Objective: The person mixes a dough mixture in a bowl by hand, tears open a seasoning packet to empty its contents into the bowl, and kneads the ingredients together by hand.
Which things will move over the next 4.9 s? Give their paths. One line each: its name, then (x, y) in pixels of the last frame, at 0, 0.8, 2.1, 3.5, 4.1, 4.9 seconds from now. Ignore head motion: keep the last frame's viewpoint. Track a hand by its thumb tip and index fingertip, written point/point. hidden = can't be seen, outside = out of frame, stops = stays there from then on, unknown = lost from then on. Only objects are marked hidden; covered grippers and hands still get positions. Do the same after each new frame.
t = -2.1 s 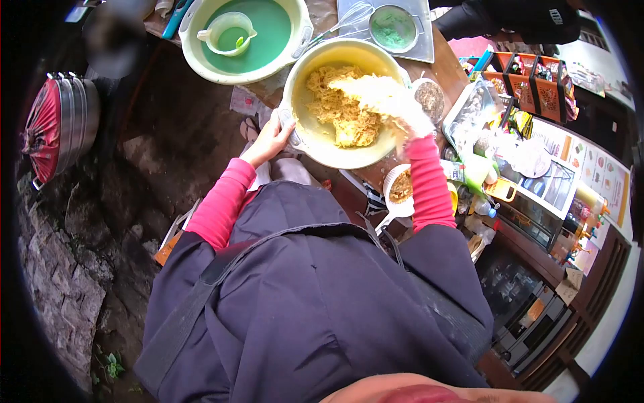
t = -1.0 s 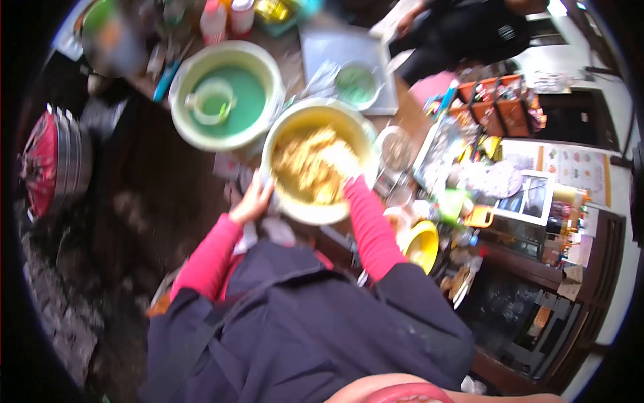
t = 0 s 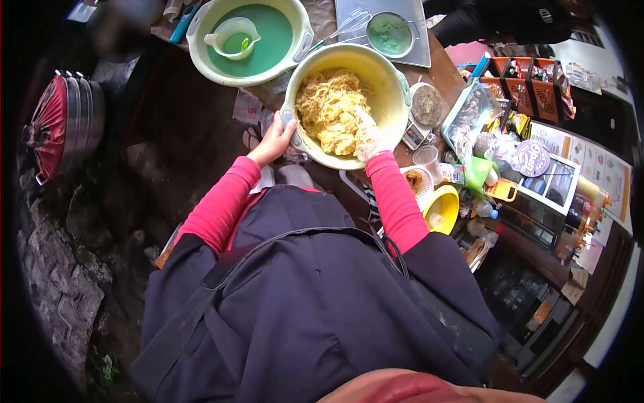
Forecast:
yellow dough mixture: (331, 111) (336, 102) (332, 109) (351, 106) (346, 110) (332, 104)
right hand: (350, 119)/(348, 114) (332, 104)/(329, 101) (341, 74)/(337, 67) (316, 120)/(315, 115) (358, 102)/(355, 97) (320, 126)/(319, 119)

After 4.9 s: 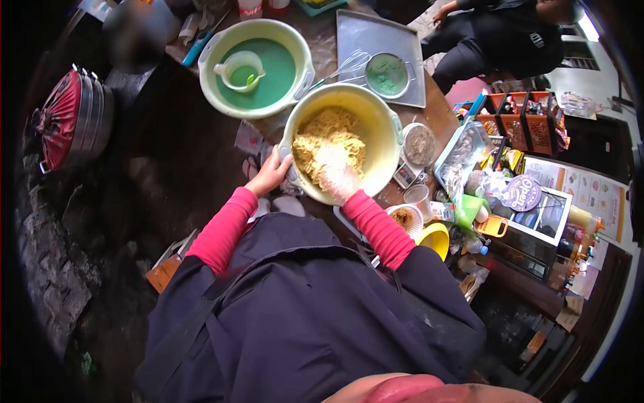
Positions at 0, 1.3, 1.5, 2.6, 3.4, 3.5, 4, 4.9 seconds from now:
right hand: (316, 163)/(315, 155) (317, 150)/(313, 152) (327, 154)/(324, 145) (335, 150)/(331, 139) (352, 143)/(349, 140) (343, 145)/(340, 143) (328, 145)/(324, 140) (333, 161)/(331, 153)

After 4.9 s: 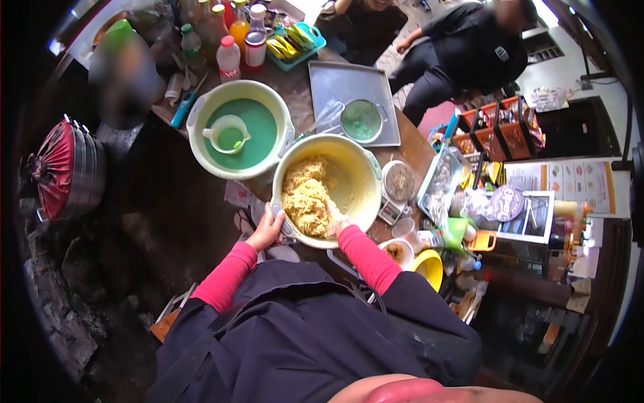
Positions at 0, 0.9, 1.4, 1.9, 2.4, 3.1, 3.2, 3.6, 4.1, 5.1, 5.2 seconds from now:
yellow dough mixture: (307, 196) (312, 183) (312, 194) (314, 197) (317, 196) (308, 204) (314, 208) (328, 210) (327, 205) (320, 200) (318, 198)
left hand: (283, 209)/(280, 201) (283, 209)/(279, 203) (280, 206)/(275, 199) (281, 205)/(275, 195) (282, 205)/(276, 197) (281, 203)/(273, 193) (282, 204)/(271, 189) (282, 204)/(272, 191) (282, 205)/(276, 197) stops
right hand: (321, 211)/(318, 203) (315, 180)/(316, 170) (332, 163)/(323, 155) (319, 203)/(317, 198) (321, 204)/(320, 200) (303, 180)/(304, 179) (301, 190)/(303, 189) (331, 222)/(328, 217) (339, 196)/(333, 187) (319, 219)/(315, 208) (316, 217)/(312, 210)

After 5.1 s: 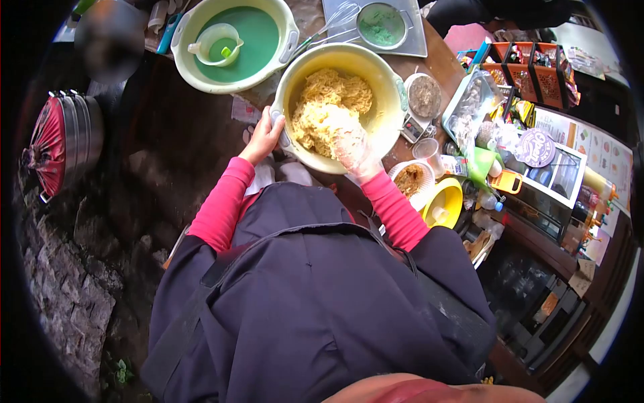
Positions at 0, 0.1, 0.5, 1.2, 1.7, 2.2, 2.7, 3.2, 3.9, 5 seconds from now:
yellow dough mixture: (329, 109) (329, 107) (327, 107) (322, 110) (320, 111) (324, 113) (319, 106) (318, 101) (321, 104) (325, 109)
right hand: (328, 132)/(324, 118) (325, 129)/(322, 121) (335, 103)/(328, 95) (335, 78)/(332, 74) (330, 102)/(324, 99) (353, 113)/(351, 110) (326, 130)/(321, 123) (317, 111)/(315, 96) (322, 97)/(319, 95) (331, 125)/(327, 120)

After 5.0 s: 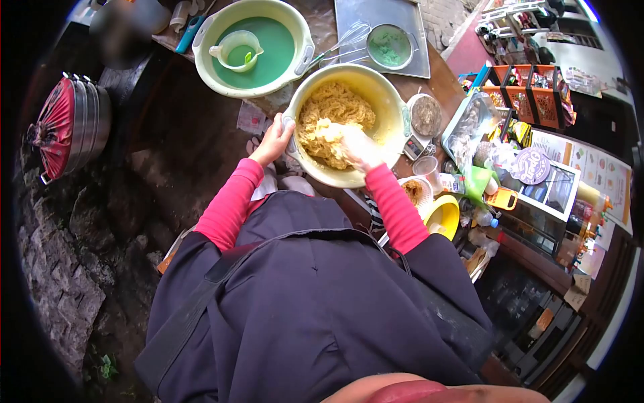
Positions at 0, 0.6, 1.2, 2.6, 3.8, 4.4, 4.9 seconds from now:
yellow dough mixture: (334, 122) (333, 121) (334, 123) (338, 133) hidden (357, 134) (357, 128)
left hand: (293, 120)/(287, 113) (295, 121)/(287, 111) (295, 120)/(287, 109) (294, 122)/(282, 108) (371, 181)/(350, 167) (361, 160)/(345, 156) (361, 171)/(339, 154)
right hand: (339, 137)/(335, 132) (333, 127)/(330, 128) (345, 126)/(339, 120) (360, 126)/(350, 120) unknown

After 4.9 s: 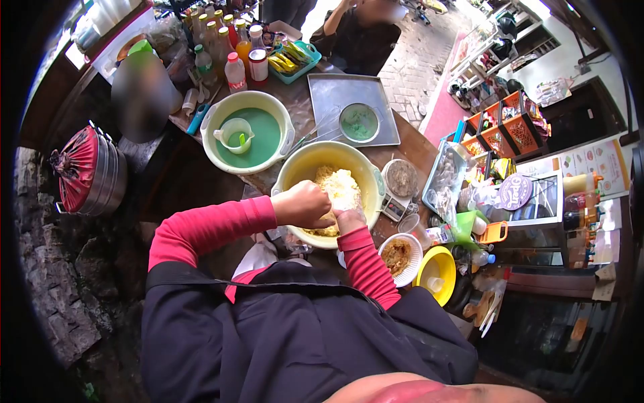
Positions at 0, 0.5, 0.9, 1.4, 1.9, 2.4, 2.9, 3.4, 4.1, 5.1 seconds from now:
yellow dough mixture: (334, 193) (332, 190) (331, 187) (327, 191) (323, 200) (310, 199) (317, 202) (315, 204) (317, 199) (326, 210)
left hand: (330, 218)/(311, 207) (326, 207)/(313, 203) (332, 225)/(323, 220) (330, 227)/(322, 224) (267, 203)/(265, 197) (280, 206)/(272, 204) (230, 243)/(225, 227) (156, 346)/(150, 324) (98, 370)/(97, 366) (232, 174)/(239, 157)

